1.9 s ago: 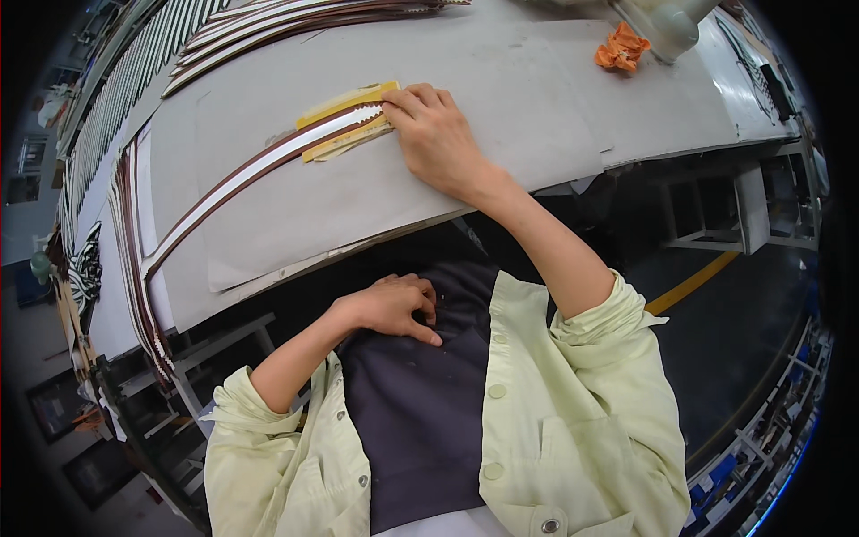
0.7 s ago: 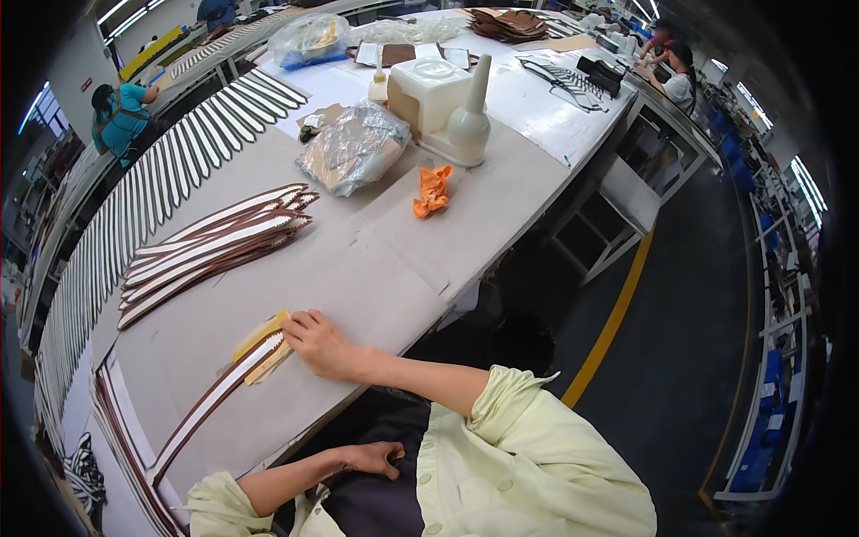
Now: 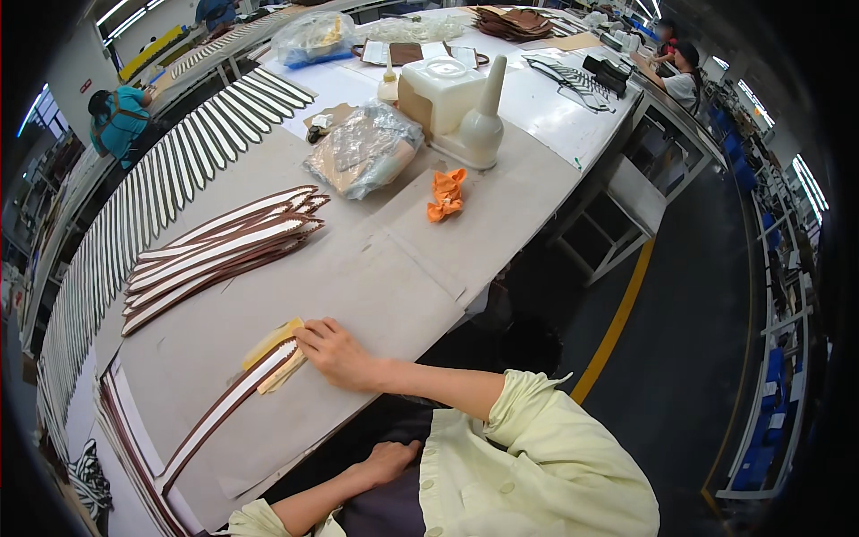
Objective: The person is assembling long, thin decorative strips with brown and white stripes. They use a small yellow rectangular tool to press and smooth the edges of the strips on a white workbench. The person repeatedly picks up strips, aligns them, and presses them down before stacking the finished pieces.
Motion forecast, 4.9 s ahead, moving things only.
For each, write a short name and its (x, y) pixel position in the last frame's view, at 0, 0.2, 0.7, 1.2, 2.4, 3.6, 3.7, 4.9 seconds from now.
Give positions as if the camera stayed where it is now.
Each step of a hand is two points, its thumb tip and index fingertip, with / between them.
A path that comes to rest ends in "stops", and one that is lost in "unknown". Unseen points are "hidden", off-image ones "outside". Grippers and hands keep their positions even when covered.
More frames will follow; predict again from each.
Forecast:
brown-edged white strip: (224, 407) (224, 408) (222, 408) (222, 410) (216, 415) (213, 416) (207, 422) (223, 420)
left hand: (409, 466)/(416, 446) (405, 467)/(411, 447) (414, 463)/(404, 449) (404, 455)/(403, 441) (300, 366)/(286, 342) (276, 369)/(263, 352) (258, 363)/(253, 355) (285, 356)/(280, 348)
right hand: (318, 357)/(303, 341) (318, 356)/(304, 340) (319, 354)/(305, 341) (322, 356)/(305, 341) (325, 357)/(306, 339) (322, 342)/(305, 331) (320, 341)/(303, 324) (320, 337)/(322, 330)

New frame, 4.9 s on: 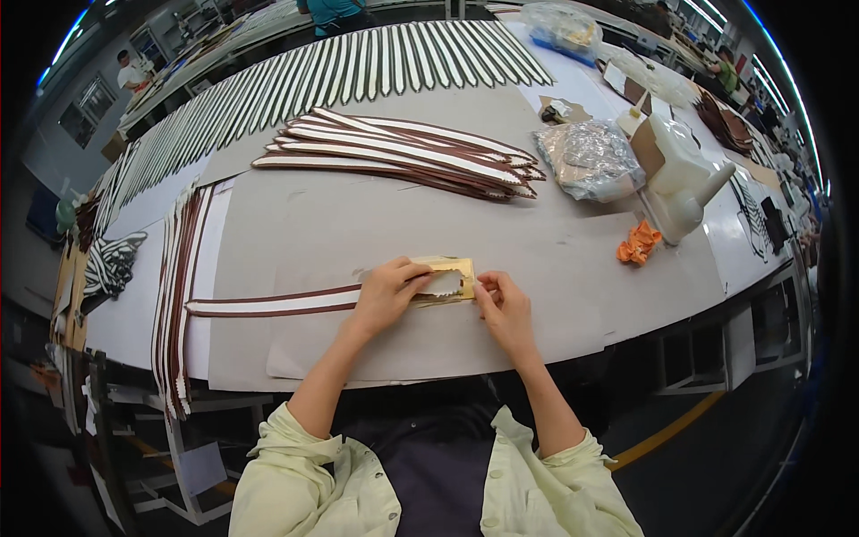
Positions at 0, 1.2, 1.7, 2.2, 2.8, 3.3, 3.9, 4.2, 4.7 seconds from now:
brown-edged white strip: (319, 301) (337, 291) (334, 291) (323, 290) (327, 292) (329, 288) (335, 287) stops
left hand: (427, 283)/(425, 273) (424, 277)/(422, 270) (424, 280)/(421, 270) (409, 304)/(412, 270) (402, 297)/(415, 272) (393, 290)/(407, 272) (443, 275)/(450, 262) (436, 276)/(448, 269) (424, 282)/(446, 273)
right hand: (474, 289)/(478, 284) (454, 325)/(451, 294) (451, 322)/(453, 289) (455, 321)/(455, 288) (457, 321)/(456, 288) (458, 319)/(458, 286) (456, 310)/(455, 286) (455, 302)/(455, 285) (457, 312)/(457, 287)

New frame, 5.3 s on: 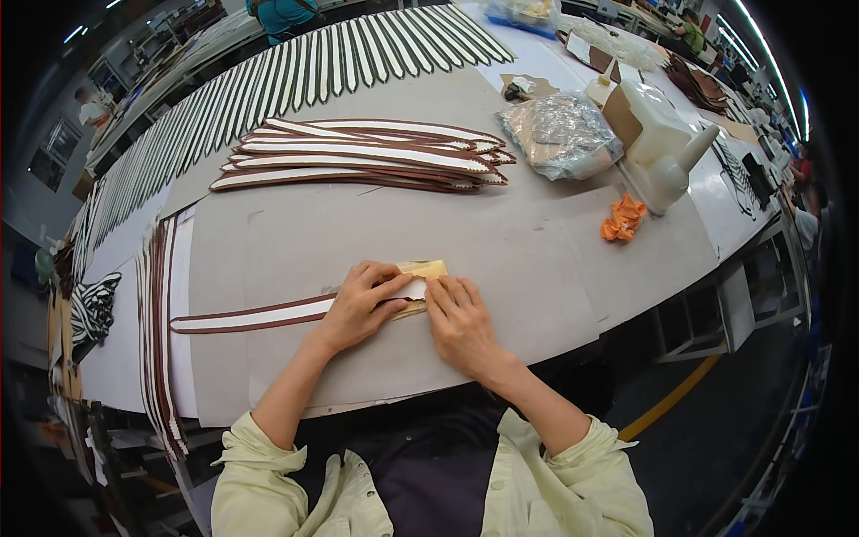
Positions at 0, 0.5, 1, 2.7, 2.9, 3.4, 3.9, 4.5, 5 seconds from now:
left hand: (403, 305)/(410, 277) (403, 304)/(413, 277) (397, 307)/(406, 278) (384, 342)/(391, 306) (389, 335)/(394, 299) (396, 335)/(391, 302) (409, 324)/(410, 295) (397, 335)/(410, 300) (405, 333)/(418, 296)
right hand: (436, 319)/(431, 291) (439, 311)/(429, 290) (438, 314)/(428, 297) (427, 304)/(429, 294) (423, 297)/(426, 293) (423, 297)/(428, 294) (424, 287)/(430, 284) stops

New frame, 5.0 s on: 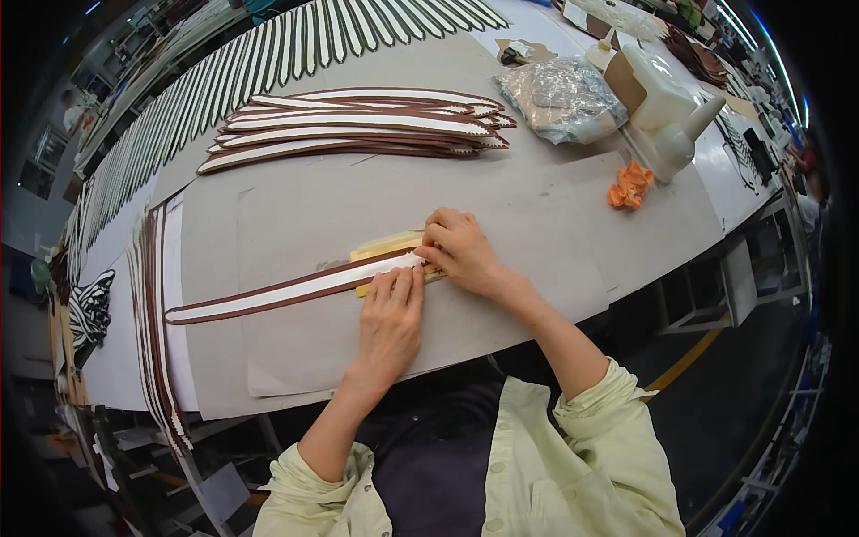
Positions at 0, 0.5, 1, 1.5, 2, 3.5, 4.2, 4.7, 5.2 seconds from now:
brown-edged white strip: (294, 291) (295, 289) (294, 289) (296, 290) (295, 287) (332, 111) (375, 105) stops
brown-edged white strip: hidden hidden hidden hidden hidden hidden (162, 323) (293, 352) (266, 300)
left hand: (406, 307)/(419, 268) (408, 307)/(419, 265) (410, 303)/(429, 261) (409, 300)/(430, 260) (401, 296)/(410, 258) (201, 219)/(181, 181) (180, 338)/(166, 339) (262, 421)/(251, 406) (216, 280)/(214, 266)
right hand: (419, 255)/(430, 249) (431, 255)/(438, 251) (433, 253)/(436, 250) (463, 277)/(441, 258) (448, 291)/(432, 261) (427, 132)/(417, 118) (452, 282)/(446, 260) (308, 354)/(290, 359) (354, 269)/(351, 262)

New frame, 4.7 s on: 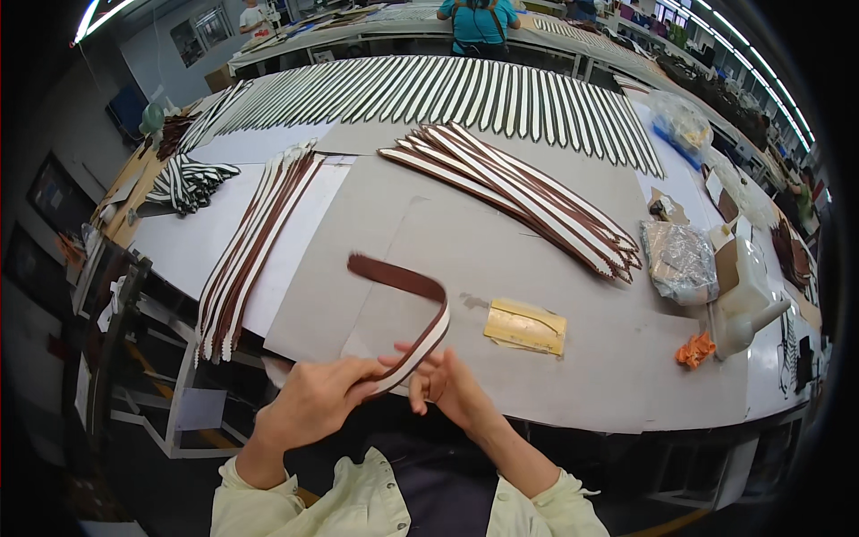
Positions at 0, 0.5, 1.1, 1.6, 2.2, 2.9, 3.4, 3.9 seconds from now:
brown-edged white strip: (427, 345) (412, 294) (440, 296) (448, 298) (450, 298) (427, 299) (432, 301) (434, 303)
left hand: (368, 382)/(369, 366) (382, 252)/(387, 240) (515, 314)/(515, 306) (511, 314)/(509, 312) (514, 316)/(513, 310) (503, 330)/(511, 308) (484, 321)/(502, 314) (484, 325)/(497, 313)
right hand: (433, 353)/(407, 349) (495, 313)/(491, 306) (532, 366)/(546, 342) (524, 372)/(539, 342) (523, 370)/(539, 342) (527, 363)/(540, 338) (527, 360)/(538, 337) (533, 355)/(538, 339)

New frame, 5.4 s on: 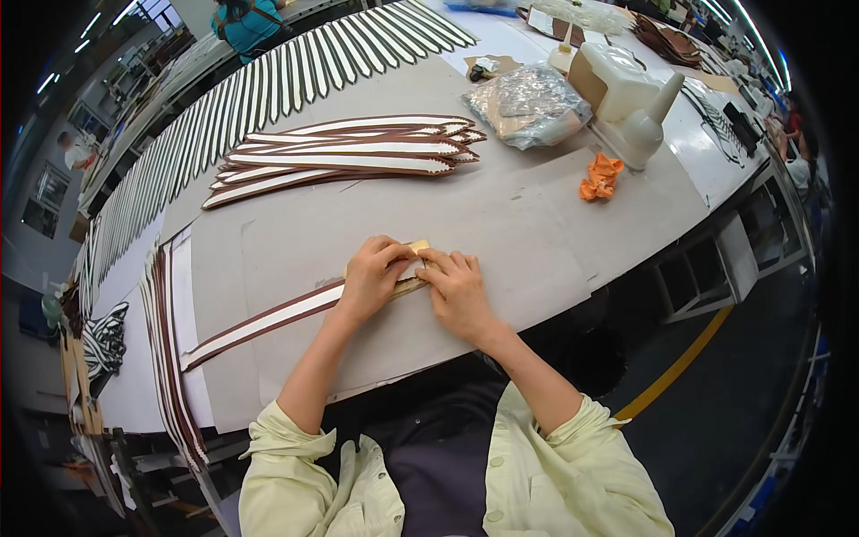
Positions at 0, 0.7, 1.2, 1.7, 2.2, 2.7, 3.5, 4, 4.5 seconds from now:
left hand: (404, 262)/(409, 253) (404, 282)/(410, 253) (406, 282)/(409, 259) (398, 284)/(398, 255) (401, 284)/(404, 259) (401, 282)/(401, 261) (397, 279)/(394, 259) (391, 322)/(372, 285) (404, 299)/(386, 267)

